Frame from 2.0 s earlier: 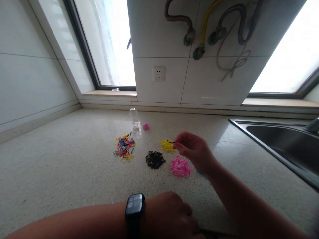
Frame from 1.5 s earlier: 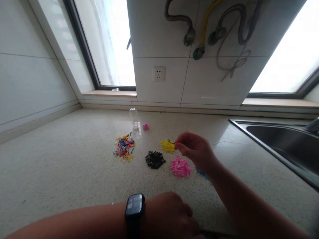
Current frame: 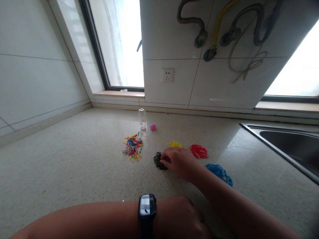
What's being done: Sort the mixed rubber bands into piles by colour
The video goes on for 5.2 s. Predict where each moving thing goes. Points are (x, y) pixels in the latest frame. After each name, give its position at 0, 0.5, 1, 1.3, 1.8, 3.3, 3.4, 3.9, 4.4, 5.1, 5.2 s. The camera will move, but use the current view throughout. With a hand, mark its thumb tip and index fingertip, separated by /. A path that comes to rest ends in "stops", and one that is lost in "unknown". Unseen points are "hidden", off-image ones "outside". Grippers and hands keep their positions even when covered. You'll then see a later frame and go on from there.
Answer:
black rubber band: (139, 133) (139, 133) (139, 133) (139, 133) (139, 133) hidden (140, 133) (174, 140) (185, 150) (178, 143) (176, 141)
left hand: outside outside outside outside (188, 195)/(195, 196) unknown
right hand: (163, 161)/(164, 161) (190, 140)/(189, 140) (207, 136)/(205, 140) (207, 135)/(205, 139) (206, 136)/(204, 139) stops

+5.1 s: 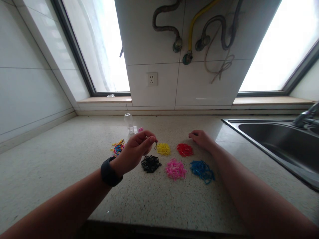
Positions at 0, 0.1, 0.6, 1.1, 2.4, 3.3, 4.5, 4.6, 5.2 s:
black rubber band: (156, 145) (153, 144) (154, 143) (155, 146) (150, 154) (150, 155) hidden hidden hidden
left hand: (154, 138)/(155, 143) (153, 137)/(153, 141) (152, 137)/(152, 141) (155, 140)/(155, 144) (151, 149)/(146, 151) (150, 153)/(145, 155) (182, 233)/(180, 232) (181, 232)/(180, 232) (181, 235)/(181, 234)

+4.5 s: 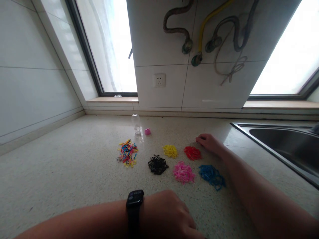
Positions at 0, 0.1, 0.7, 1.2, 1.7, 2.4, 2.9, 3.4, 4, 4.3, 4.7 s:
yellow rubber band: hidden hidden hidden hidden (132, 162) (134, 161) (166, 138) (179, 147) (176, 150) stops
left hand: outside/(190, 238) outside/(190, 238) outside outside outside outside outside stops
right hand: (196, 139)/(197, 143) (197, 139)/(197, 142) (197, 137)/(197, 140) (161, 142)/(162, 143) (133, 161)/(140, 159) (138, 158)/(139, 158) (169, 141)/(169, 142) (183, 150)/(183, 150) (181, 154)/(181, 153) stops

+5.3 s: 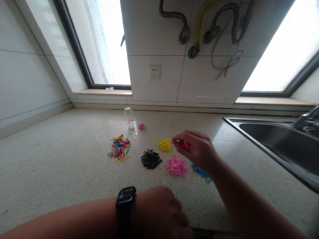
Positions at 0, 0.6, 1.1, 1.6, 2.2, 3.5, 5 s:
left hand: (184, 237)/(179, 233) (183, 238)/(180, 231) (184, 238)/(179, 232) (184, 238)/(180, 233) outside/(178, 233) (127, 136)/(129, 137) (159, 140)/(157, 141)
right hand: (175, 142)/(173, 142) (168, 144)/(167, 144) (175, 147)/(173, 147) (175, 148)/(172, 147) (189, 133)/(188, 135) stops

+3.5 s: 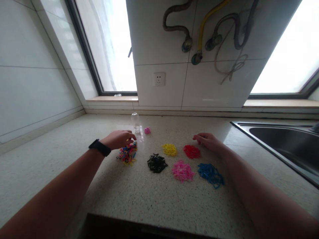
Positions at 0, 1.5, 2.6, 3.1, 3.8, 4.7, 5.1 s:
blue rubber band: hidden (167, 142) (181, 157) (180, 155) (182, 155) (184, 156) (185, 156)
left hand: (134, 141)/(136, 141) (164, 145)/(162, 146) (175, 150)/(176, 158) (176, 151)/(175, 160) (176, 150)/(175, 160) (180, 158)/(177, 159) (181, 162)/(178, 161)

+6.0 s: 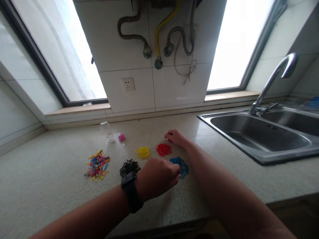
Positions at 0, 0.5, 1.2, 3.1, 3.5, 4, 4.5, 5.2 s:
yellow rubber band: hidden hidden hidden hidden hidden (103, 159) (136, 136) (144, 138)
left hand: (178, 175)/(173, 176) (178, 176)/(173, 177) outside/(171, 238) unknown
right hand: (165, 136)/(165, 139) (165, 136)/(166, 140) (166, 136)/(166, 139) (112, 157)/(112, 157) (108, 158)/(112, 157) (106, 157)/(107, 157) (137, 139)/(139, 139) (145, 142)/(147, 142)

